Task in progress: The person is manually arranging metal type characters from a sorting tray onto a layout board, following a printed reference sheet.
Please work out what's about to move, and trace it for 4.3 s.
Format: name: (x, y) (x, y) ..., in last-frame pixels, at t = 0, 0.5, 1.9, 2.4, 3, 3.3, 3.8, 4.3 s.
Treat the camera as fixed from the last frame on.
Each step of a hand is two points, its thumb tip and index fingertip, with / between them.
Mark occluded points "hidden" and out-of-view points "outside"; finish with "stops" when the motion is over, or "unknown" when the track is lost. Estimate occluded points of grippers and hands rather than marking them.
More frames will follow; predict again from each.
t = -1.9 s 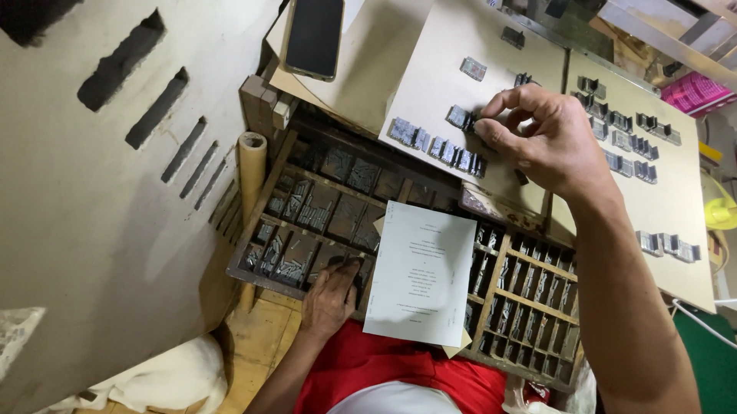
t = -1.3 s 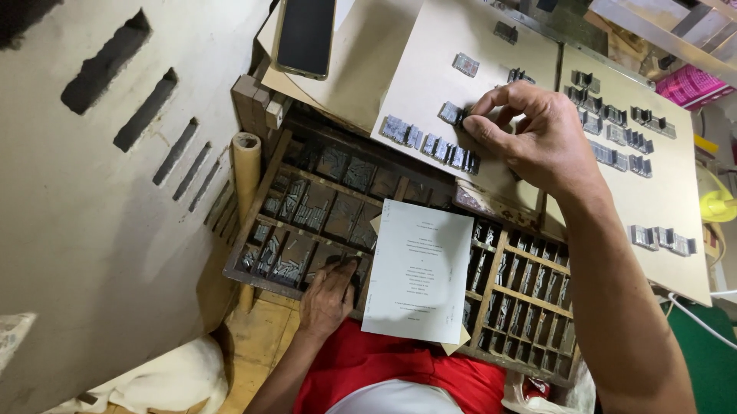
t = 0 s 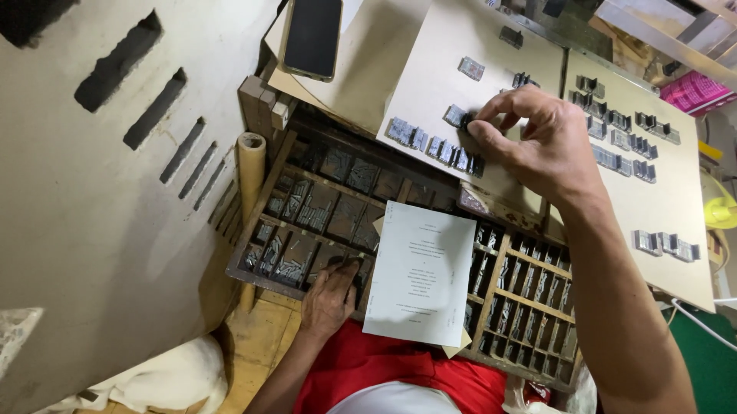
thin metal type piece: hidden hidden hidden (483, 255) (464, 278) (490, 299) (492, 275) (492, 119)
left hand: (349, 283)/(355, 263) (347, 282)/(355, 264) (347, 282)/(353, 264) (374, 281)/(379, 270) (454, 283)/(463, 275) (471, 303)/(484, 294) (477, 282)/(487, 266) (432, 87)/(450, 70)
right hand: (477, 128)/(480, 127) (468, 131)/(475, 135) (468, 128)/(476, 123) (495, 275)/(483, 253) (473, 279)/(455, 270) (509, 312)/(503, 290) (518, 291)/(510, 285) (499, 119)/(502, 120)

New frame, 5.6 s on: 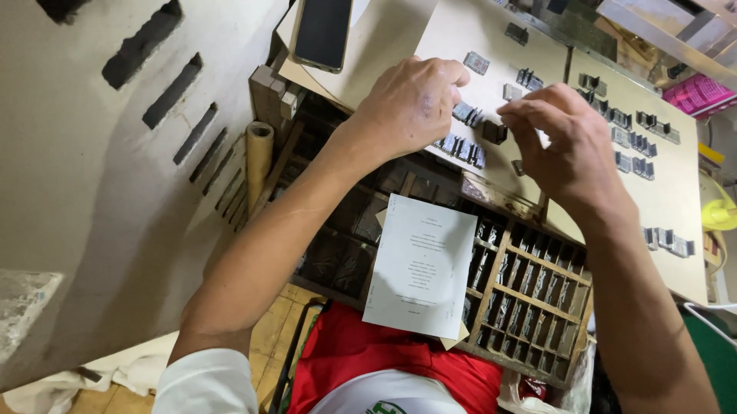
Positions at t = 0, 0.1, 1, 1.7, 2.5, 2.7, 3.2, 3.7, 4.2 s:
small gray metal spacer: (518, 168) (518, 168) (518, 168) (518, 168) (518, 168) (518, 168) (518, 168) (520, 161) (492, 113)
left hand: (448, 95)/(462, 92) (449, 92)/(460, 96) (449, 97)/(458, 116) (445, 94)/(437, 121) (449, 89)/(460, 106) (447, 89)/(441, 123) (448, 89)/(433, 116) (440, 91)/(433, 117) (444, 91)/(442, 124)
right hand: (507, 120)/(503, 114) (509, 126)/(504, 120) (517, 139)/(515, 109) (523, 140)/(519, 105) (485, 139)/(493, 98) (491, 135)/(501, 92) (527, 184)/(523, 172) (524, 172)/(521, 171) (491, 113)/(493, 113)

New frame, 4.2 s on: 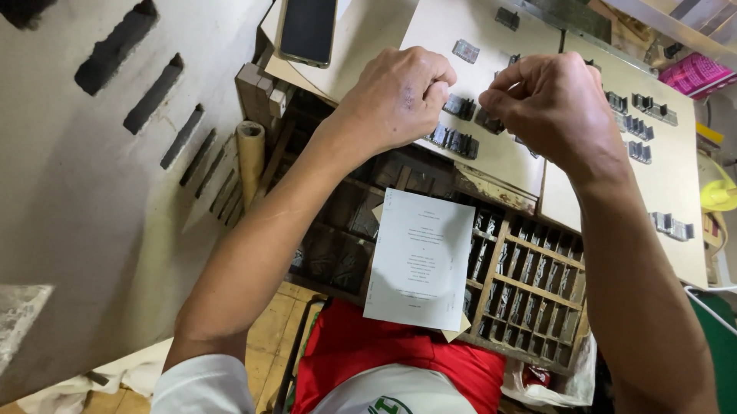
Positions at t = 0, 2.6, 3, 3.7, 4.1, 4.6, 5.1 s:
rectangular gray metal spacer block: (530, 100) (530, 100) (530, 100) (530, 100) (530, 100) (517, 103) (506, 126)

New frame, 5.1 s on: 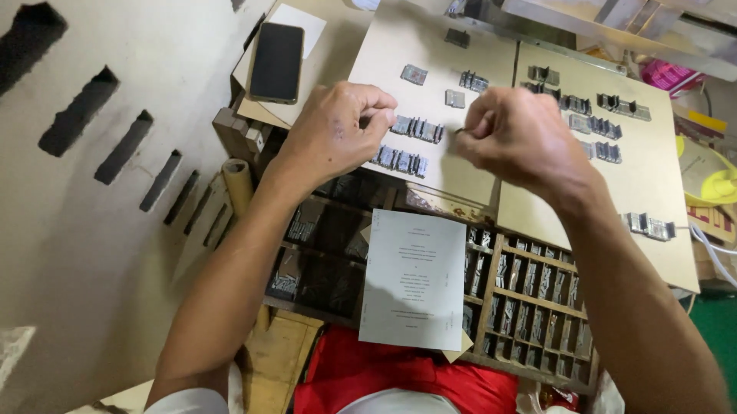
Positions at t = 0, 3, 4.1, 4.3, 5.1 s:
rectangular gray metal spacer block: (458, 133) hidden hidden hidden (416, 127)
right hand: (462, 148)/(461, 140) (525, 339)/(519, 328) (514, 325)/(514, 321) (516, 325)/(518, 319) (510, 321)/(512, 316)

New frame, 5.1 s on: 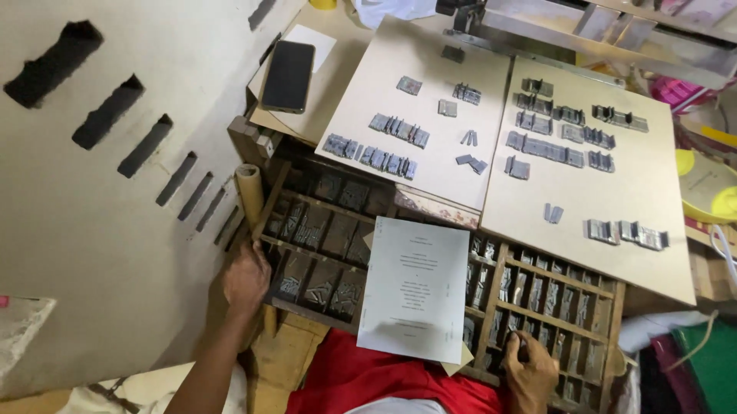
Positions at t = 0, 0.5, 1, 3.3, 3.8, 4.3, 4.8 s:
left hand: (259, 249)/(251, 256) (257, 248)/(250, 253) (258, 249)/(251, 259) (313, 240)/(322, 235) (400, 350)/(413, 343) (430, 352)/(441, 350) (436, 356)/(450, 352)
right hand: (513, 340)/(516, 335) (514, 337)/(515, 333) (511, 338)/(513, 331) (535, 390)/(533, 379) (521, 284)/(515, 271) (547, 296)/(543, 286) (539, 238)/(535, 232)

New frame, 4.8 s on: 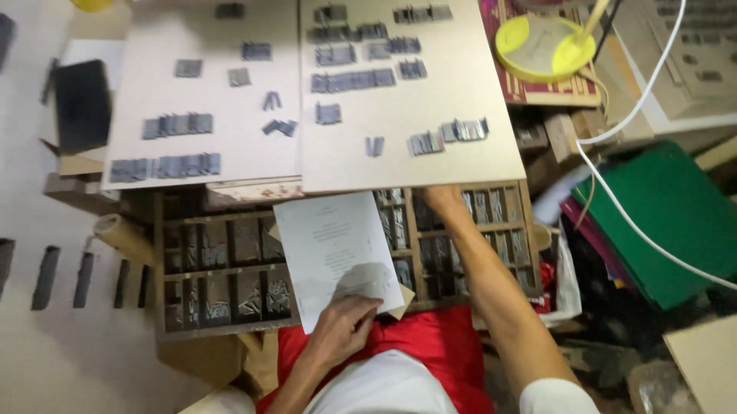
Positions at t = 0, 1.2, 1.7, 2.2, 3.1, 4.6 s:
left hand: (370, 314)/(381, 304) (407, 293)/(404, 286) (405, 286)/(412, 284) (417, 304)/(421, 292) (406, 304)/(406, 286) (413, 342)/(421, 306)
right hand: (434, 161)/(429, 157) (429, 278)/(429, 269) (432, 289)/(429, 277) (426, 304)/(417, 300) (514, 247)/(516, 250) (441, 304)/(440, 309)

